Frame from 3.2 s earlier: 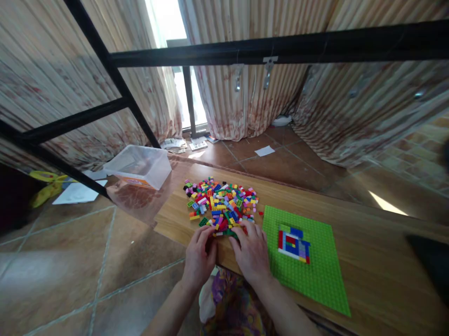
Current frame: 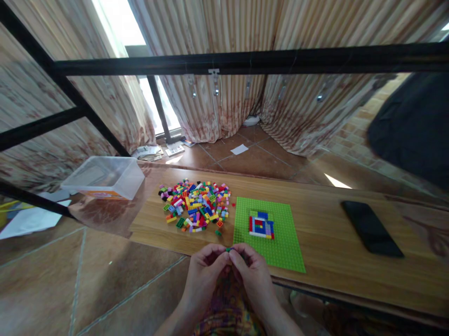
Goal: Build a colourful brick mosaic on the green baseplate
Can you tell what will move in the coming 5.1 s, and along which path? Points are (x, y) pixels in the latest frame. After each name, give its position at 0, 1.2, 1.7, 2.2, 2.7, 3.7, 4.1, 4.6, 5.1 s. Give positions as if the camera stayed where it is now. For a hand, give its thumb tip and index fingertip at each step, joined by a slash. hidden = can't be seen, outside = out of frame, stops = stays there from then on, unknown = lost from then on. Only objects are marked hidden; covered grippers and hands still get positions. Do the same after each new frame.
orange square brick: (220, 224) (220, 224) (220, 224) (220, 224) (220, 224) (220, 224) (220, 224) (216, 222) (245, 232)
long green brick: (229, 250) (234, 235) (228, 238) (224, 245) (220, 242) (218, 241) (218, 240) (211, 235) (205, 230)
left hand: (232, 254)/(229, 255) (206, 233)/(208, 232) (212, 237)/(216, 231) (216, 238)/(218, 236) (220, 245)/(220, 245) (217, 245)/(221, 241) (217, 245)/(220, 242) (204, 238)/(209, 235) (204, 236)/(204, 230)
right hand: (230, 251)/(231, 256) (222, 233)/(222, 234) (217, 237)/(214, 238) (224, 239)/(222, 241) (218, 241)/(220, 244) (223, 222)/(226, 210) (231, 225)/(226, 219) (218, 225)/(215, 223) (245, 236)/(242, 232)

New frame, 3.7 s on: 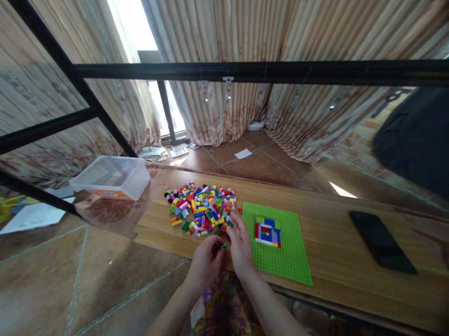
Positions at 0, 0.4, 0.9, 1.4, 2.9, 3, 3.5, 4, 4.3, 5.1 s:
orange square brick: (224, 227) (224, 227) (222, 227) (251, 238) (280, 235) (280, 234) (281, 236) (280, 234) (281, 234) hidden
long green brick: (224, 246) (224, 245) (217, 240) (210, 234) hidden hidden hidden hidden hidden hidden
left hand: (223, 250)/(226, 246) (222, 251)/(226, 248) (210, 243)/(214, 239) (210, 240)/(210, 234) (271, 261)/(273, 241) (273, 257)/(273, 238) (280, 256)/(277, 235) stops
right hand: (229, 227)/(231, 214) (238, 231)/(233, 224) (224, 230)/(221, 228) (252, 243)/(248, 238) (289, 242)/(278, 234) (296, 243)/(289, 234) (291, 238)/(290, 233) (286, 236)/(288, 232) (286, 236)/(288, 232) (290, 243)/(280, 234)

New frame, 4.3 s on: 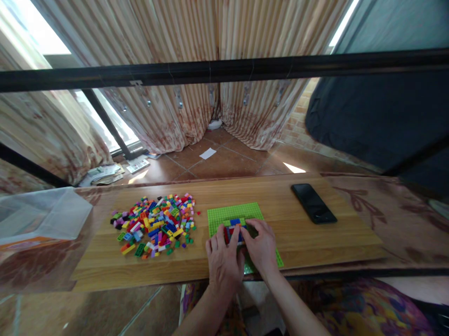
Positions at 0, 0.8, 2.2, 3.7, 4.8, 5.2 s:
long green brick: hidden hidden hidden (198, 250) (179, 253) (187, 253)
dark blue brick: hidden hidden hidden (201, 245) (194, 235) (194, 234)
left hand: (239, 249)/(237, 227) (239, 249)/(238, 226) (160, 246)/(157, 233) (199, 257)/(197, 241) (175, 263)/(179, 244) (185, 261)/(187, 245)
right hand: (243, 227)/(245, 222) (246, 232)/(238, 226) (236, 258)/(240, 245) (201, 248)/(197, 246) (195, 242)/(189, 234) (193, 258)/(186, 247)

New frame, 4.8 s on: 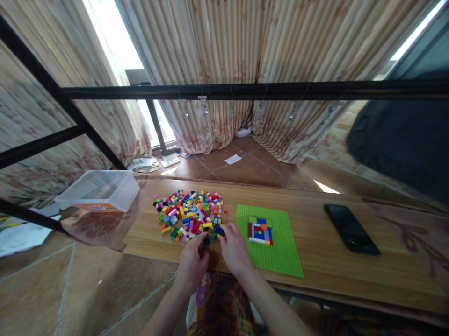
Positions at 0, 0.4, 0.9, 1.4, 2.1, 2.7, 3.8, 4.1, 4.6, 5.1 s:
long green brick: (207, 242) (215, 243) (220, 247) (214, 237) stops
small dark brown brick: hidden (220, 244) (227, 240) (256, 246) (256, 226) hidden (258, 225) stops
left hand: (203, 250)/(208, 234) (212, 250)/(215, 236) (218, 253)/(224, 249) (210, 240)/(211, 232) (249, 244)/(252, 231) (256, 239)/(256, 228) (255, 226)/(254, 227) (255, 225)/(254, 228) (253, 222)/(253, 229) (258, 226)/(254, 228)
right hand: (222, 236)/(217, 228) (220, 249)/(215, 237) (228, 243)/(223, 239) (259, 251)/(252, 242) (261, 228)/(257, 221) (264, 229)/(263, 219) (268, 226)/(264, 223) (264, 226)/(262, 222) stops

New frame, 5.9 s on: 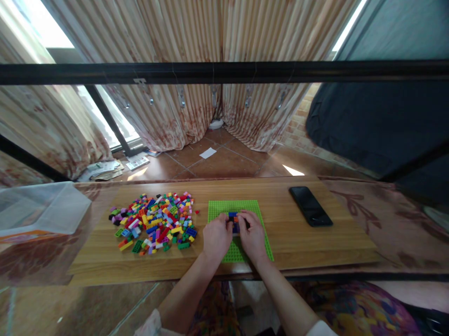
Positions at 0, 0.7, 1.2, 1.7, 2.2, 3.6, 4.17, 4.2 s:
left hand: (229, 223)/(228, 223) (233, 223)/(235, 220) (231, 231)/(234, 219) (229, 232)/(231, 216) (229, 232)/(231, 220) (212, 255)/(217, 239) (167, 265)/(170, 252) (167, 264)/(170, 251)
right hand: (241, 217)/(236, 217) (239, 218)/(236, 216) (243, 218)/(236, 216) (242, 218)/(236, 216) (242, 219)/(237, 216) (242, 219)/(238, 217) (187, 251)/(183, 249) (186, 251)/(182, 250)

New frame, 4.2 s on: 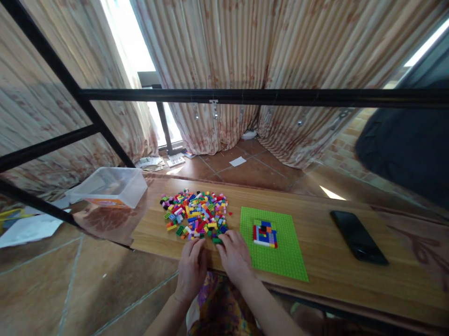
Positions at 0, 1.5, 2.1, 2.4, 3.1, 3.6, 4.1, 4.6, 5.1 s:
long green brick: (217, 241) (273, 234) stops
small yellow brick: (224, 235) (224, 235) (224, 235) (224, 235) (224, 235) (224, 235) (224, 235) (224, 236) (244, 244)
left hand: (203, 251)/(206, 240) (261, 250)/(266, 237) (269, 251)/(272, 237) (269, 253)/(273, 238) (260, 248)/(263, 236) (234, 245)/(238, 234) (217, 245)/(220, 236) (205, 247)/(209, 238) (246, 259)/(253, 253)
right hand: (219, 244)/(216, 242) (280, 235)/(277, 233) (281, 239)/(276, 239) (282, 236)/(278, 238) (274, 231)/(277, 240) (275, 232)/(278, 245) (243, 245)/(240, 246) (225, 238)/(226, 239) (250, 255)/(244, 257)

